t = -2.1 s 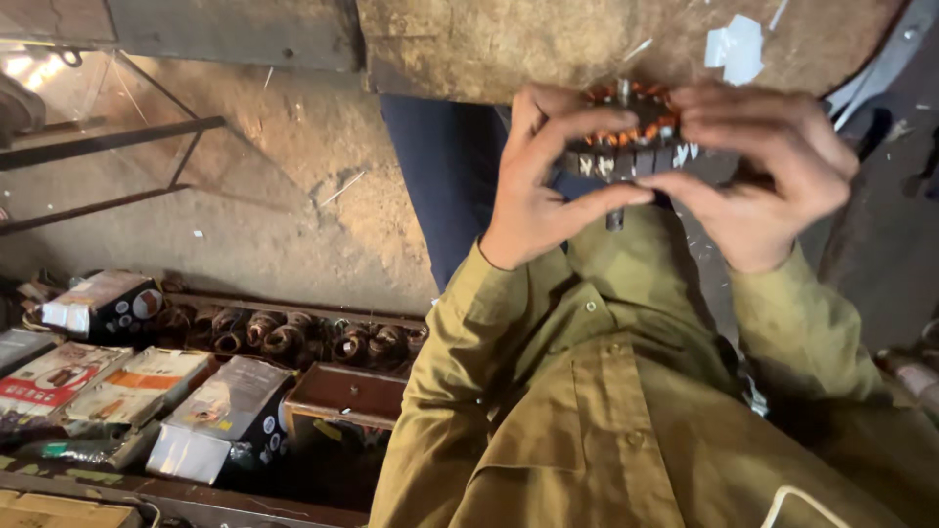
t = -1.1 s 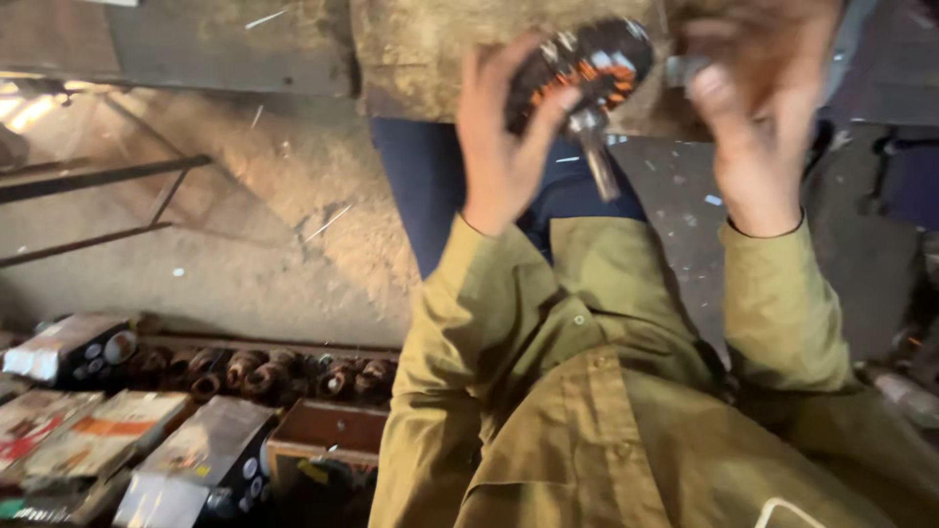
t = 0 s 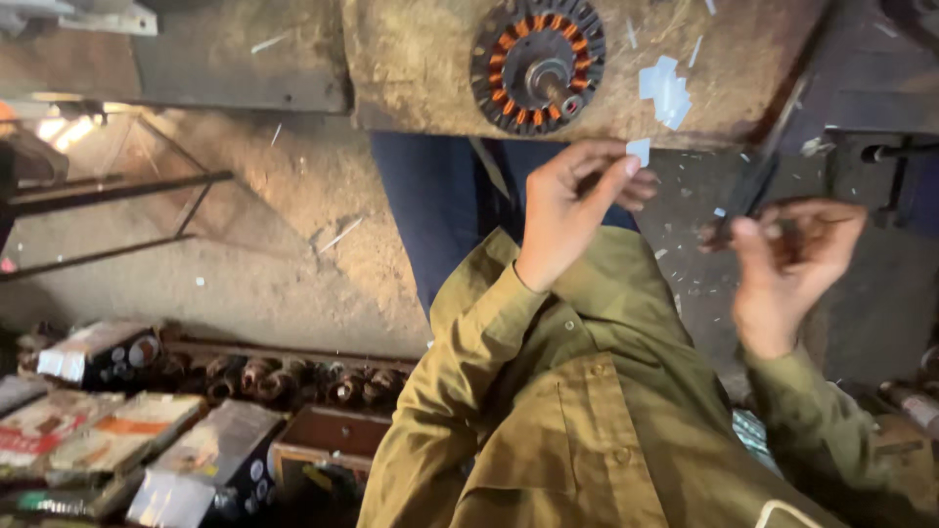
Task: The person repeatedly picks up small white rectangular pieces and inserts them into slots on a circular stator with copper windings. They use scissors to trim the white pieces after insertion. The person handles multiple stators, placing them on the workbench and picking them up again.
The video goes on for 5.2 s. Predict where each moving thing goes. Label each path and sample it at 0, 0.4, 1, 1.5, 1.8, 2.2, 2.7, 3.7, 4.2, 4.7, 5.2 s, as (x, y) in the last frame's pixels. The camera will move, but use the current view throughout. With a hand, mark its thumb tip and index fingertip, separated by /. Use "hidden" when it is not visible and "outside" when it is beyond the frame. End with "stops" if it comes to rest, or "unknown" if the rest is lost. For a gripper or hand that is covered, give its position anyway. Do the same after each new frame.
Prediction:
circular stator with copper windings: (537, 66) (537, 66) (537, 66) (537, 66) (537, 66) (537, 66) (537, 66) (566, 129) (575, 122) (574, 121) (567, 149)
large black-handled scissors: (763, 164) (694, 199) (714, 172) (781, 92) stops
small white insulation piece: (638, 153) (654, 148) (645, 147) (645, 191) (625, 190) (623, 193) (614, 191) (591, 149) (592, 138) (593, 134) (582, 157)
left hand: (629, 162)/(635, 151) (644, 159)/(650, 150) (632, 161)/(638, 146) (624, 196)/(628, 179) (612, 205)/(611, 187) (618, 207)/(603, 189) (615, 195)/(595, 183) (568, 155)/(557, 104) (584, 151)/(566, 105) (582, 148)/(569, 103) (593, 201)/(562, 128)
right hand: (736, 221)/(770, 211) (669, 286)/(657, 267) (673, 253)/(701, 235) (663, 187)/(677, 178) (633, 197)/(650, 188) (638, 194)/(639, 183) (630, 192)/(631, 185) (610, 163)/(605, 153) (610, 145)/(607, 137) (602, 143)/(616, 126) (590, 176)/(622, 129)

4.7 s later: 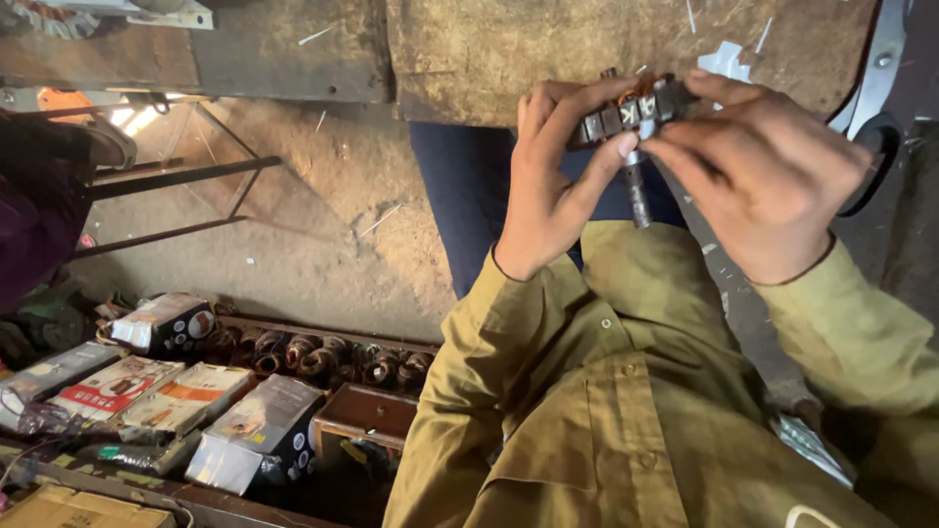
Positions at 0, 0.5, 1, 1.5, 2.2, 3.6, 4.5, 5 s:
circular stator with copper windings: (627, 113) (617, 142) (616, 149) (602, 82) (584, 38) stops
large black-handled scissors: (879, 81) (879, 81) (879, 81) (879, 81) (879, 81) (742, 211) (856, 105) (782, 76)
small white insulation piece: (647, 128) (634, 151) (637, 136) (641, 77) hidden hidden hidden hidden
small white insulation piece: hidden hidden hidden hidden hidden (683, 156) (663, 148) (679, 177)
left hand: (634, 141)/(622, 93) (643, 198)/(613, 120) (611, 188)/(592, 127) (594, 105)/(560, 61) (588, 131)/(561, 104) (675, 164)/(681, 159) (653, 160)/(657, 145) (662, 182)/(664, 170)
right hand: (657, 137)/(674, 119) (641, 171)/(680, 121) (635, 186)/(669, 135) (683, 101)/(734, 37) (692, 164)/(695, 155) (707, 300)/(683, 256) (799, 185)/(873, 154) (682, 184)/(689, 171)

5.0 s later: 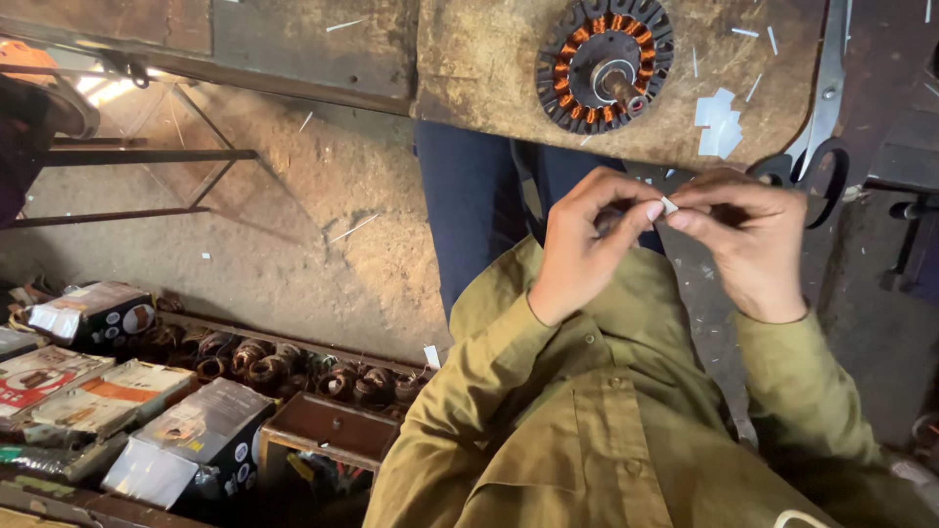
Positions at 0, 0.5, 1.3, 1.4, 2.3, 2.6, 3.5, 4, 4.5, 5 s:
circular stator with copper windings: (606, 66) (606, 66) (604, 60) (616, 61) (625, 128) (632, 126) (631, 137) (624, 159) (623, 99) (603, 65)
small white insulation piece: (668, 207) (673, 209) (701, 82) (706, 59) (643, 146) (652, 141) (647, 145) (642, 150) hidden hidden
left hand: (654, 209)/(656, 199) (658, 227)/(654, 205) (592, 48)/outside (612, 58)/(588, 6) (627, 157)/(614, 115) (638, 154)/(622, 113) (642, 182)/(621, 120) (616, 194)/(599, 136) (612, 119)/(586, 63) (560, 115)/(540, 99)
right hand: (668, 215)/(676, 203) (675, 213)/(683, 209) (731, 95)/(722, 90) (718, 72)/(723, 67) (664, 158)/(663, 154) (674, 152)/(668, 143) (649, 160)/(690, 130) (636, 186)/(681, 143) (677, 139)/(721, 87) (652, 189)/(674, 161)

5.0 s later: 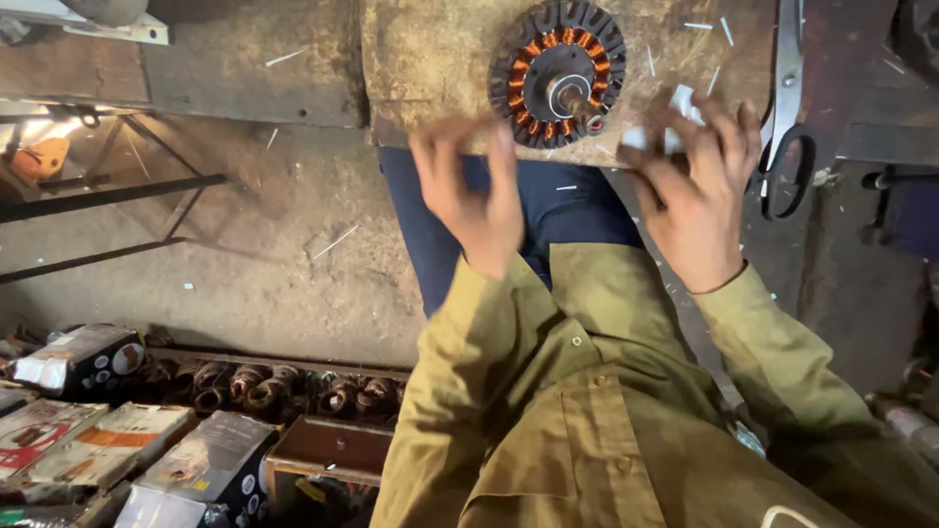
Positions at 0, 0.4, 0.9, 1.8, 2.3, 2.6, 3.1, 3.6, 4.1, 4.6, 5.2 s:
circular stator with copper windings: (558, 76) (558, 76) (558, 76) (558, 76) (558, 76) (558, 76) (558, 76) (558, 76) (559, 69) (581, 137) (575, 148)
large black-handled scissors: (786, 95) (786, 95) (751, 184) (649, 249) (797, 80) (793, 92) stops
small white insulation piece: hidden (646, 226) (616, 161) (645, 161) (627, 186) (635, 203) (641, 201) (617, 201) (646, 98) (609, 158) (599, 167)
left hand: (519, 127)/(496, 114) (638, 232)/(632, 215) (613, 173)/(613, 165) (639, 170)/(641, 165) (615, 193)/(617, 180) (620, 206)/(622, 198) (633, 225)/(627, 202) (622, 206)/(606, 194) (551, 65)/(523, 6) (574, 169)/(564, 118) (582, 180)/(566, 134)
right hand: (622, 185)/(641, 156) (654, 222)/(659, 210) (738, 238)/(753, 230) (626, 295)/(634, 286) (737, 162)/(764, 129) (639, 208)/(645, 191) (645, 197)/(655, 195) (628, 202)/(628, 189) (664, 95)/(668, 82) (623, 165)/(623, 169) (615, 168)/(618, 162)

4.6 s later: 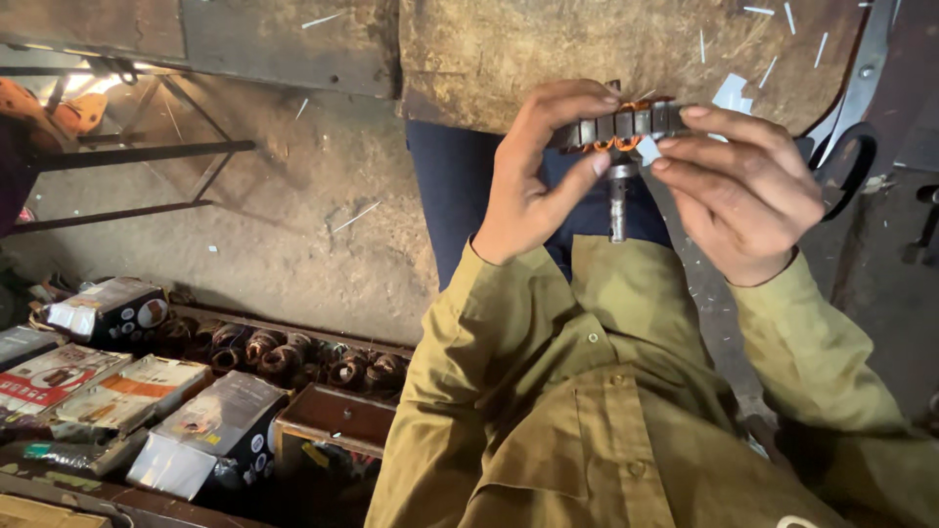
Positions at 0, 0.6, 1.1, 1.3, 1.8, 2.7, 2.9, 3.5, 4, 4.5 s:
circular stator with copper windings: (621, 125) (613, 136) (630, 130) (623, 146) (616, 168) (631, 135) (629, 135) (633, 85) stops
large black-handled scissors: (861, 88) (861, 88) (861, 88) (861, 88) (861, 88) (861, 88) (861, 88) (861, 88) (861, 88) (814, 162)
small white insulation piece: (648, 150) (636, 158) (650, 146) (639, 154) (636, 178) hidden hidden hidden hidden hidden
small white insulation piece: hidden hidden hidden hidden hidden hidden hidden hidden (675, 198) (650, 175)
left hand: (610, 159)/(605, 103) (616, 170)/(605, 121) (638, 161)/(619, 112) (640, 190)/(617, 124) (639, 218)/(613, 152) (622, 170)/(609, 125) (624, 163)/(603, 121) (542, 129)/(507, 102) (672, 212)/(661, 202) (645, 183)/(649, 173)
right hand: (662, 158)/(662, 163) (654, 161)/(658, 154) (654, 154)/(675, 135) (647, 178)/(695, 129) (644, 186)/(683, 159) (655, 164)/(704, 126) (643, 153)/(698, 111) (707, 196)/(729, 161) (722, 220)/(748, 199) (780, 244)/(776, 238)

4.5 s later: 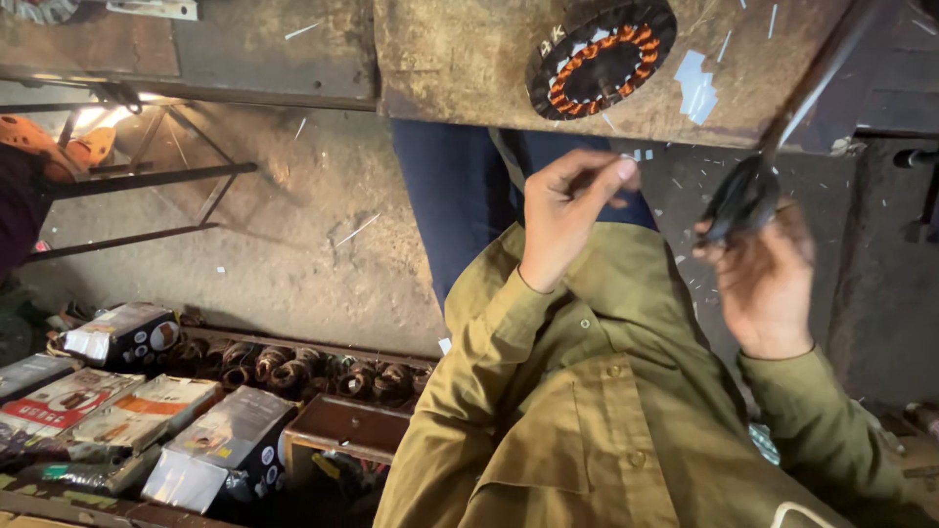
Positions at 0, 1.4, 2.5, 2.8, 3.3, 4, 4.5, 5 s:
circular stator with copper windings: (602, 57) (602, 57) (602, 57) (602, 57) (591, 63) (593, 111) (594, 104) (587, 144)
large black-handled scissors: (781, 132) (766, 150) (826, 77) stops
small white insulation piece: (627, 158) (647, 153) (659, 188) (648, 200) (655, 48) (624, 137) (613, 138) (607, 157)
left hand: (622, 167)/(626, 158) (637, 164)/(642, 153) (654, 205)/(641, 184) (649, 207)/(635, 196) (574, 55)/(569, 34) (606, 146)/(597, 99) (614, 137)/(597, 93) (623, 219)/(595, 138)
right hand: (759, 217)/(756, 212) (728, 234)/(785, 214) (670, 191)/(675, 186) (659, 199)/(664, 193) (673, 56)/(675, 47) (637, 146)/(641, 141) (630, 137)/(636, 124) (609, 184)/(649, 140)

